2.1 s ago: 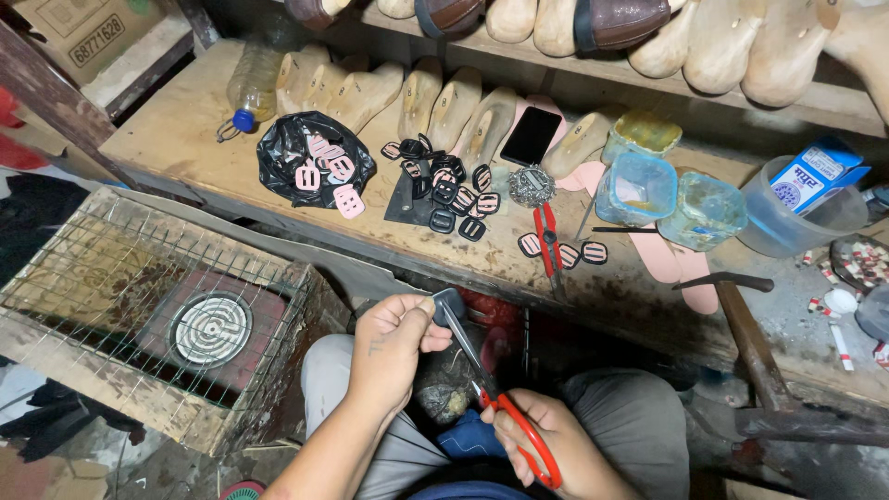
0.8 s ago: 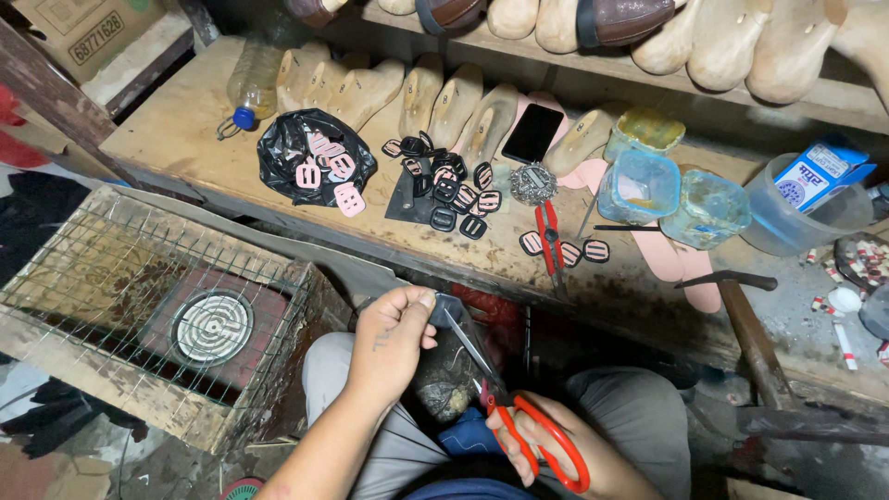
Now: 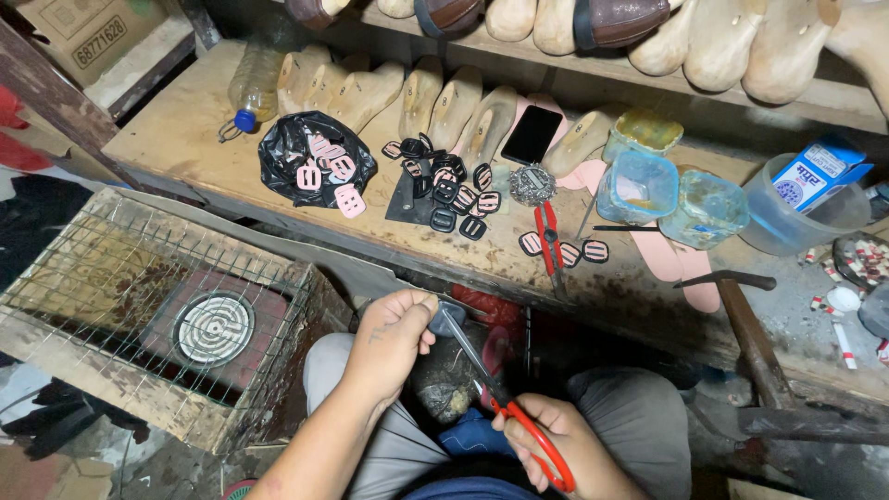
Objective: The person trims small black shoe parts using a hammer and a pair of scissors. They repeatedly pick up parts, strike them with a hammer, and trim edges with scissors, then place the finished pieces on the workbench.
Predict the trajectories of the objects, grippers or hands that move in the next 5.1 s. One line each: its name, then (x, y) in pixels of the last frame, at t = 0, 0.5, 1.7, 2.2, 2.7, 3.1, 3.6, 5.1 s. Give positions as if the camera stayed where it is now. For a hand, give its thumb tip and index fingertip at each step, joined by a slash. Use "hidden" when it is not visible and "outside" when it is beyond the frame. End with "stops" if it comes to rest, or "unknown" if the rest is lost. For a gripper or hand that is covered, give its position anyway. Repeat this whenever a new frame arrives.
red-handled scissors: (497, 399) (507, 396) (501, 394) (505, 397) (538, 368) (623, 275) stops
small black buckle piece: (446, 318) (447, 316) (452, 310) (450, 317) (413, 302) (443, 323) (480, 329) (505, 333)
left hand: (434, 303)/(444, 312) (433, 305)/(438, 301) (438, 297)/(450, 309) (438, 299)/(449, 315) (396, 288)/(408, 289) (441, 326)/(444, 312) (474, 335)/(482, 319) (488, 348)/(500, 337)
right hand: (510, 424)/(499, 427) (511, 429)/(505, 426) (519, 420)/(496, 420) (507, 425)/(507, 430) (534, 391)/(561, 361) (626, 294)/(641, 286) (523, 331)/(519, 313) (507, 349)/(488, 348)

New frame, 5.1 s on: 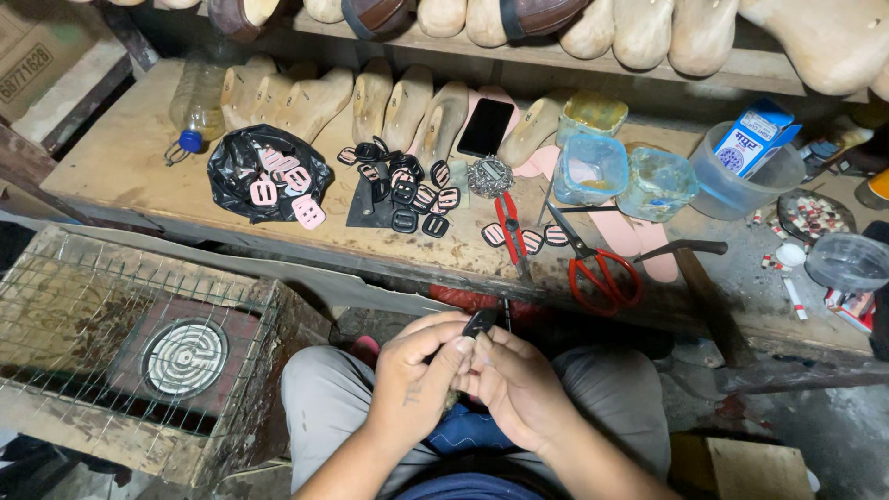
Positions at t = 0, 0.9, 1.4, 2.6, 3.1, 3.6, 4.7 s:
wooden-handled hammer: (699, 286) (699, 286) (699, 286) (612, 262) (495, 263) (485, 263) (512, 362)
small black buckle piece: (478, 325) (461, 333) (462, 339) (458, 266) (459, 263) (457, 264) (462, 318)
left hand: (461, 342)/(472, 330) (458, 344)/(457, 316) (463, 349)/(463, 331) (457, 278)/(461, 261) (460, 279)/(446, 246) (458, 282)/(440, 242) (454, 315)/(467, 305)
right hand: (481, 341)/(464, 343) (481, 345)/(482, 334) (481, 350)/(475, 346) (615, 288)/(612, 265) (496, 286)/(492, 253) (484, 284)/(484, 256) (484, 364)/(490, 356)

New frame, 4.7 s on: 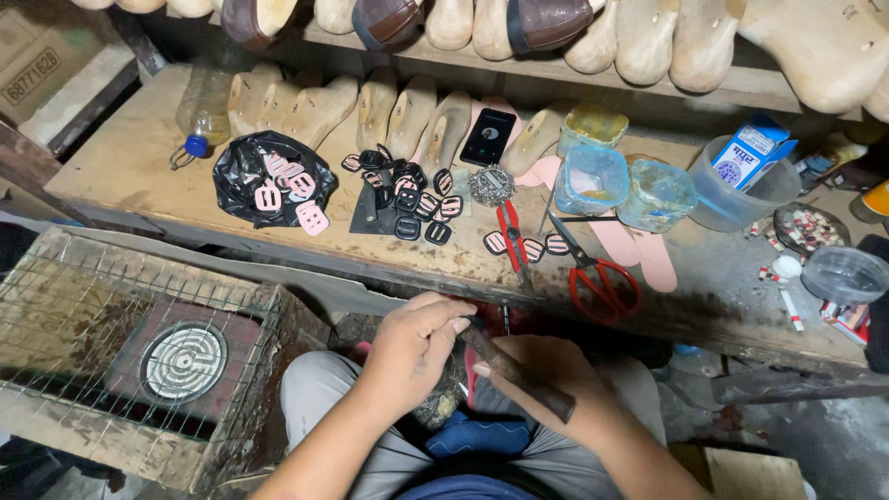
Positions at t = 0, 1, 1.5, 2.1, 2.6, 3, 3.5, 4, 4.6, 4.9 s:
wooden-handled hammer: (514, 369) (497, 395) (519, 377) (515, 375) (492, 390) (501, 383) (496, 386) (505, 326) (473, 251) (477, 246)
small black buckle piece: (464, 325) (465, 336) (457, 326) (464, 339) (446, 332) (457, 329) (464, 336) (448, 277) (451, 265) (452, 264)
left hand: (456, 322)/(469, 312) (447, 336)/(470, 320) (454, 332)/(463, 313) (452, 340)/(471, 326) (443, 333)/(454, 319) (446, 336)/(462, 318) (448, 343)/(471, 323) (437, 286)/(441, 276) (447, 277)/(443, 277) (445, 276)/(445, 276)
right hand: (485, 371)/(491, 363) (482, 392)/(498, 387) (488, 381)/(497, 380) (483, 381)/(487, 377) (473, 376)/(484, 379) (468, 374)/(476, 375) (480, 366)/(485, 367) (511, 347)/(519, 324) (475, 274)/(468, 256) (490, 270)/(477, 254)

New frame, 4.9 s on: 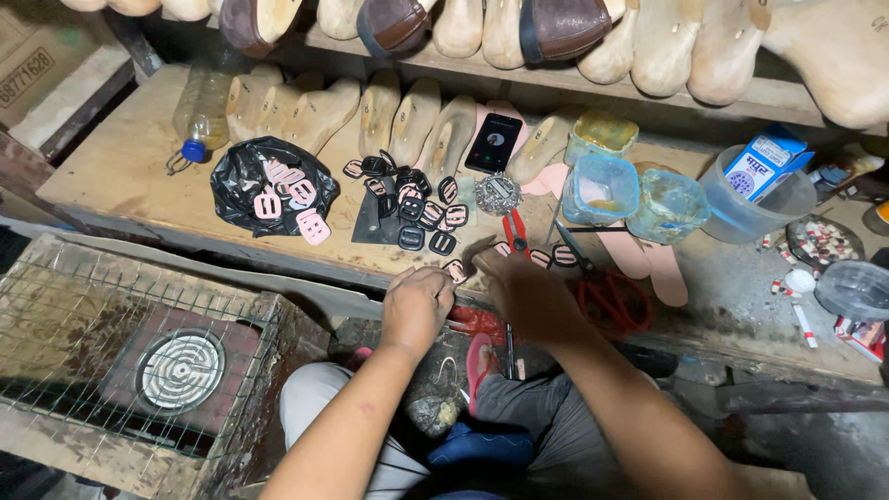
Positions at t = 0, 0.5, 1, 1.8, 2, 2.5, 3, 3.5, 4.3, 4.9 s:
wooden-handled hammer: (483, 260) (478, 270) (475, 262) (474, 260) (474, 263) (477, 257) (565, 268) (605, 276) (629, 298) (629, 298)
small black buckle piece: (456, 272) (456, 274) (455, 272) (455, 272) (455, 273) (456, 272) (448, 265) (461, 307) (473, 351) (474, 380)
left hand: (449, 285)/(449, 285) (448, 284)/(445, 284) (448, 284)/(448, 284) (447, 294)/(452, 286) (445, 296)/(451, 286) (450, 292)/(452, 287) (438, 256)/(438, 260) (443, 321)/(440, 293) (470, 370)/(459, 325) (456, 380)/(459, 341)
right hand: (495, 280)/(481, 263) (476, 286)/(466, 269) (483, 285)/(472, 270) (476, 279)/(469, 264) (473, 284)/(470, 270) (473, 275)/(467, 260) (556, 286)/(568, 268) (591, 279)/(596, 264) (490, 361)/(492, 339) (495, 371)/(492, 372)

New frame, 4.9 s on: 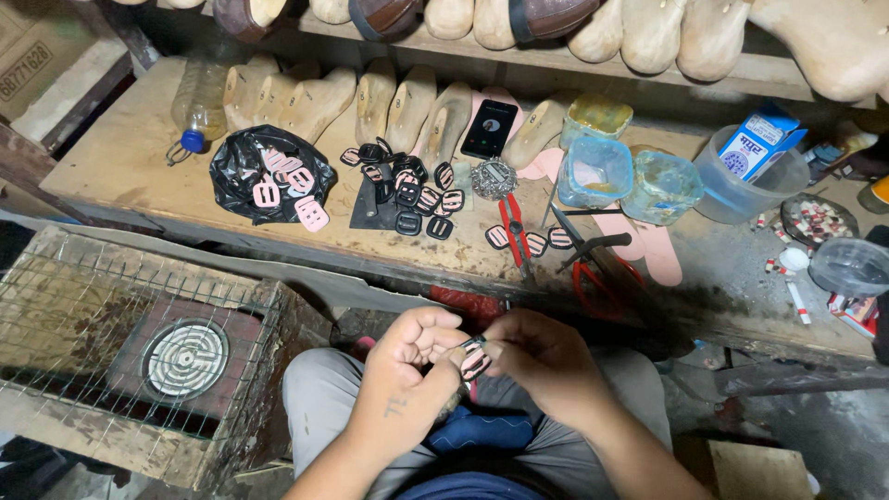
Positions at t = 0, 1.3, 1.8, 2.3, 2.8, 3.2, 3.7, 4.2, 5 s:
wooden-handled hammer: (625, 281) (625, 281) (625, 281) (625, 281) (625, 281) (625, 281) (625, 281) (625, 281) (686, 286)
small black buckle piece: (471, 358) (469, 333) (468, 335) (455, 329) (410, 193) stops
small black buckle piece: (497, 236) (497, 236) (497, 236) (497, 236) (497, 236) (498, 240) (477, 237) (447, 297) (423, 336)
left hand: (454, 360)/(457, 322) (443, 361)/(458, 333) (445, 346)/(447, 313) (441, 337)/(447, 313) (394, 201)/(382, 192) (493, 257)/(497, 229) (462, 240)/(468, 234) (447, 304)/(448, 280) (423, 331)/(420, 314)
right hand: (493, 351)/(490, 353) (497, 339)/(486, 329) (486, 341)/(480, 329) (500, 331)/(504, 314) (535, 324)/(537, 313) (537, 324)/(538, 319) (520, 322)/(525, 304) (554, 296)/(559, 294) (668, 297)/(684, 297)

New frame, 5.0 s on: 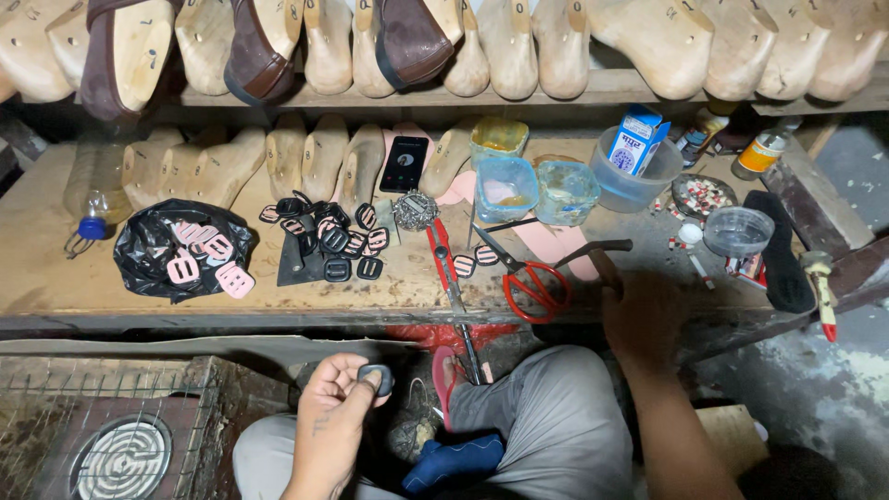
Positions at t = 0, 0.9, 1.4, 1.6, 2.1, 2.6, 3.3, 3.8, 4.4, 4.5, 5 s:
red-handled scissors: (518, 269) (461, 379) (442, 413) (438, 413) (444, 418) (449, 421) (450, 416) (454, 413) (446, 414) stops
small black buckle piece: (374, 379) (375, 344) (378, 352) (378, 352) (379, 360) (377, 366) (375, 355) (369, 356) (377, 357) (381, 359) (377, 365)
left hand: (376, 373)/(371, 357) (370, 350)/(368, 326) (370, 351)/(375, 330) (365, 351)/(372, 331) (366, 358)/(379, 338) (370, 363)/(383, 344) (374, 359)/(383, 344) (374, 368)/(376, 344) (373, 368)/(376, 349) (377, 366)/(380, 348) (368, 362)/(375, 360)
right hand: (601, 287)/(615, 284) (479, 436)/(464, 402) (490, 437)/(449, 436) (494, 430)/(448, 439) (479, 447)/(455, 444) (479, 457)/(467, 448) (487, 456)/(459, 443) (470, 463)/(469, 429) (462, 463)/(465, 418) (458, 463)/(461, 422) (460, 463)/(466, 439)

